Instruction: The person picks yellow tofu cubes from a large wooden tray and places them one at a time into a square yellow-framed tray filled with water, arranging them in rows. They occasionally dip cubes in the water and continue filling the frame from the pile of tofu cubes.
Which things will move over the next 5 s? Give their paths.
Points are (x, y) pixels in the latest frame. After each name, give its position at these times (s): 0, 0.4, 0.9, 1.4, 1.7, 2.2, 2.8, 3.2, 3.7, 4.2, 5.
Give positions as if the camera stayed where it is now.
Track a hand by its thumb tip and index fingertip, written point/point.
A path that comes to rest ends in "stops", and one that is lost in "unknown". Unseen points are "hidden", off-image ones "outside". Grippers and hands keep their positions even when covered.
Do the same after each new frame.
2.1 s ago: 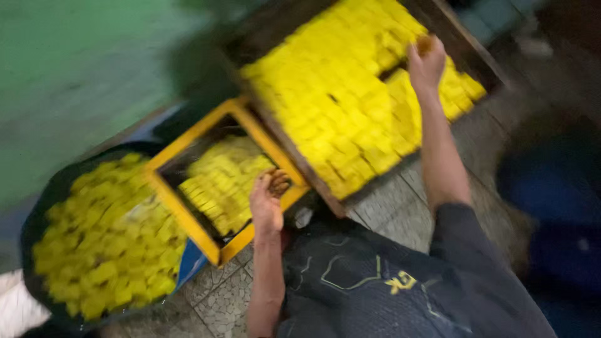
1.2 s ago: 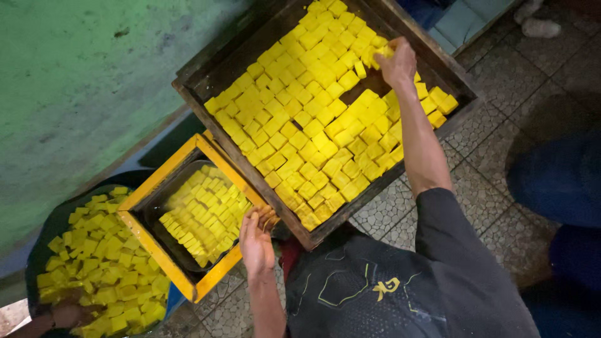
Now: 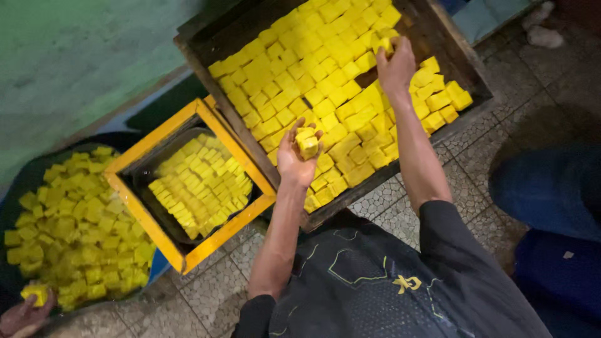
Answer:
stack of yellow tofu cubes: (307, 142) (290, 143) (253, 143) (210, 155) (203, 157) (207, 149) hidden hidden hidden hidden hidden
handful of yellow tofu cubes: (384, 42) (365, 54) (300, 112) (209, 149) hidden hidden hidden hidden hidden hidden hidden
stack of yellow tofu cubes: hidden hidden hidden hidden hidden hidden (441, 72) (441, 69) (416, 90) (340, 144) (295, 153)
handful of yellow tofu cubes: hidden hidden hidden hidden hidden hidden hidden hidden hidden (396, 88) (360, 89)
left hand: (288, 132)/(301, 123) (278, 135)/(285, 127) (233, 139)/(243, 126) (180, 185)/(203, 159) (202, 197)/(212, 190) (234, 170)/(234, 164) (211, 132)/(201, 131) (210, 160)/(198, 153) (334, 142)/(332, 134) (331, 129)/(345, 129) (281, 140)/(293, 136)
right hand: (378, 43)/(391, 36) (358, 53)/(370, 48) (299, 123)/(297, 100) (200, 158)/(196, 159) (229, 176)/(193, 157) (222, 155)/(208, 143) (450, 64)/(458, 59) (436, 71)/(444, 59) (405, 93)/(423, 74) (398, 87)/(403, 75) (353, 97)/(366, 81)

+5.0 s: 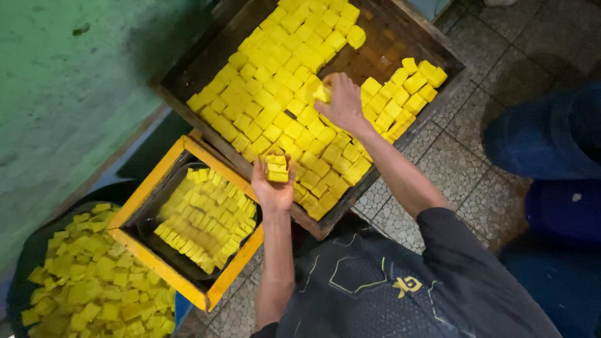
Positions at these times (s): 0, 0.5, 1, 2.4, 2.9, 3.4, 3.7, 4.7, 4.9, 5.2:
stack of yellow tofu cubes: (276, 168) (261, 156) (220, 216) hidden hidden hidden hidden hidden hidden hidden
handful of yellow tofu cubes: (323, 92) (299, 101) (212, 207) hidden hidden hidden hidden hidden hidden hidden
handful of yellow tofu cubes: hidden hidden hidden (339, 121) (199, 196) (194, 189) hidden hidden hidden hidden
left hand: (259, 159)/(270, 152) (239, 154)/(248, 141) (189, 213)/(203, 189) (175, 212)/(173, 208) (186, 201)/(182, 192) (198, 204)/(186, 189) (210, 200)/(194, 182) (189, 202)/(168, 201) (203, 188)/(176, 178) (205, 192)/(185, 186)
right hand: (317, 100)/(326, 83) (293, 113)/(295, 88) (200, 220)/(203, 189) (339, 120)/(343, 110) (200, 199)/(197, 187) (195, 188)/(188, 180) (222, 196)/(214, 191) (344, 141)/(338, 133) (340, 144)/(332, 135) (349, 142)/(342, 134)

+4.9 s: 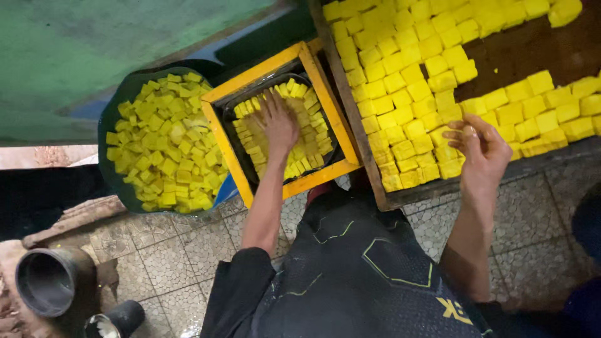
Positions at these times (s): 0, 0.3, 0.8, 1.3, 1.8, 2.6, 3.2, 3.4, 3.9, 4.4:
stack of yellow tofu cubes: (564, 12) (564, 12) (564, 12) (578, 7) outside (391, 110) (357, 106) (341, 100) (277, 126) (270, 141)
handful of yellow tofu cubes: hidden hidden hidden hidden hidden (491, 21) (440, 30) (419, 42) (287, 110) hidden
left hand: (293, 105)/(275, 83) (292, 110)/(278, 95) (274, 119)/(252, 94) (287, 137)/(270, 116) (317, 134)/(316, 113) (370, 95)/(386, 93) (340, 94)/(355, 87) (320, 92)/(340, 86) (257, 115)/(288, 99) (226, 147)/(228, 134)
right hand: (470, 130)/(467, 116) (479, 133)/(475, 120) (488, 106)/(483, 98) (569, 7)/(589, 2) outside (492, 13)/(506, 3) (443, 35)/(461, 26) (415, 59)/(437, 23) (294, 152)/(313, 100) (282, 165)/(273, 131)

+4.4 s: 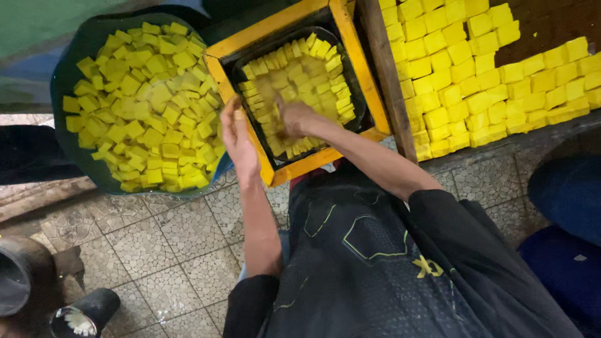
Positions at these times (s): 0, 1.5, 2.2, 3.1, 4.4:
handful of yellow tofu cubes: (502, 26) (477, 15) (264, 80) (276, 92) hidden
left hand: (238, 111)/(236, 96) (296, 127)/(284, 110) (298, 143)/(287, 124) (261, 120)/(257, 101) (301, 105)/(286, 77)
right hand: (289, 134)/(278, 95) (463, 22)/outside (267, 95)/(256, 87) (275, 94)/(273, 83) (566, 32)/(585, 21)

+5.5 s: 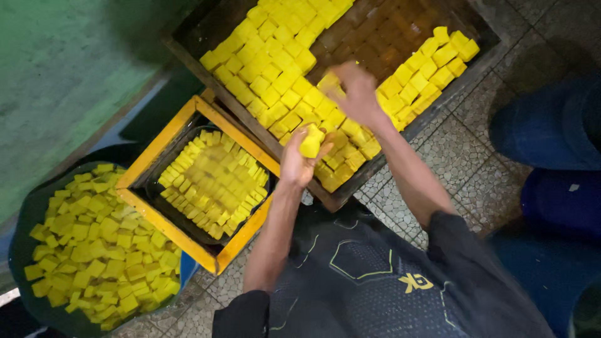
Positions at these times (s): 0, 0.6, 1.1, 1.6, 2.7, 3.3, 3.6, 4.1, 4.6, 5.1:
stack of yellow tofu cubes: (312, 141) (274, 136) (264, 135) (230, 167) (238, 208) hidden hidden hidden hidden hidden
handful of yellow tofu cubes: hidden hidden hidden hidden (350, 86) (321, 92) (304, 90) (282, 83) (196, 157) (186, 170)
left hand: (305, 129)/(314, 122) (255, 132)/(262, 120) (244, 131)/(252, 122) (196, 173)/(220, 143) (225, 190)/(215, 177) (219, 193)/(204, 181) (218, 184)/(206, 176) (215, 192)/(209, 184) (213, 171)/(207, 169) (216, 173)/(210, 174)
right hand: (322, 93)/(327, 73) (310, 89)/(316, 70) (287, 96)/(291, 67) (228, 184)/(220, 138) (346, 85)/(354, 68) (326, 103)/(324, 89) (304, 102)/(314, 82) (291, 62)/(282, 55) (197, 173)/(189, 157) (168, 180)/(163, 158)

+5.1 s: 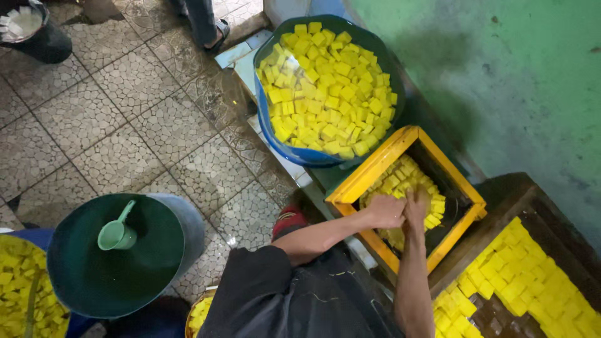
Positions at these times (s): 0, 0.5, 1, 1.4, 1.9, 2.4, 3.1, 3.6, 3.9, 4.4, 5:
stack of yellow tofu cubes: hidden outside outside outside outside (456, 285) (434, 265) (451, 256) (466, 252) (407, 221) (408, 221)
handful of yellow tofu cubes: hidden hidden hidden hidden hidden outside outside (527, 307) (484, 250) hidden hidden
left hand: (406, 217)/(400, 207) (391, 249)/(397, 244) (400, 216)/(413, 190) (398, 235)/(404, 216) (467, 291)/(472, 281) (475, 280)/(473, 290) (446, 253)/(452, 263) (454, 236)/(464, 248) (449, 212)/(472, 238) (420, 194)/(425, 193) (402, 196)/(405, 185)
right hand: (407, 180)/(420, 175) (505, 301)/(512, 294) outside outside outside outside outside (523, 304)/(540, 304) (466, 273)/(503, 273) (407, 212)/(425, 207) (414, 233)/(435, 222)

